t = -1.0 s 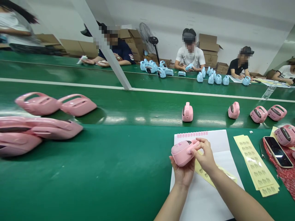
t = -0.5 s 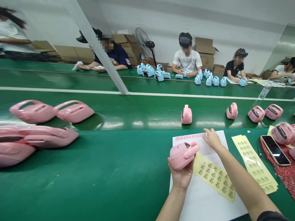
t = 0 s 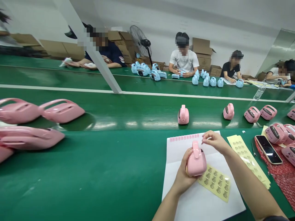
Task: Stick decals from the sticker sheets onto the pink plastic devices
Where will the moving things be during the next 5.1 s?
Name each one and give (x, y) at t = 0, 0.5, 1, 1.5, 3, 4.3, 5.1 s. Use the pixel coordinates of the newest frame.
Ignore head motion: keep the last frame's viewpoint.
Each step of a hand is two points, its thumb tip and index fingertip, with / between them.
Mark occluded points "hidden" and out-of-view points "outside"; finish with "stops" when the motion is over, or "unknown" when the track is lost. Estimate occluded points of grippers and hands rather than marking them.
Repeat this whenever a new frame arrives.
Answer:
pink plastic device with handle: (196, 161) (200, 164) (199, 163) (199, 164) (211, 109) (215, 110) (215, 110)
pink plastic device with handle: (183, 115) (183, 115) (183, 115) (183, 115) (183, 115) (180, 158) (187, 159)
left hand: (201, 174)/(192, 151) (201, 176)/(197, 155) (201, 175)/(197, 155) (200, 176)/(196, 154) (202, 168)/(203, 163) (170, 160)/(177, 148) (185, 159)/(178, 147)
right hand: (201, 141)/(202, 142) (201, 158)/(202, 160) (201, 159)/(198, 159) (201, 163)/(196, 156) (212, 108)/(213, 109) (200, 159)/(200, 156) (195, 156)/(197, 158)

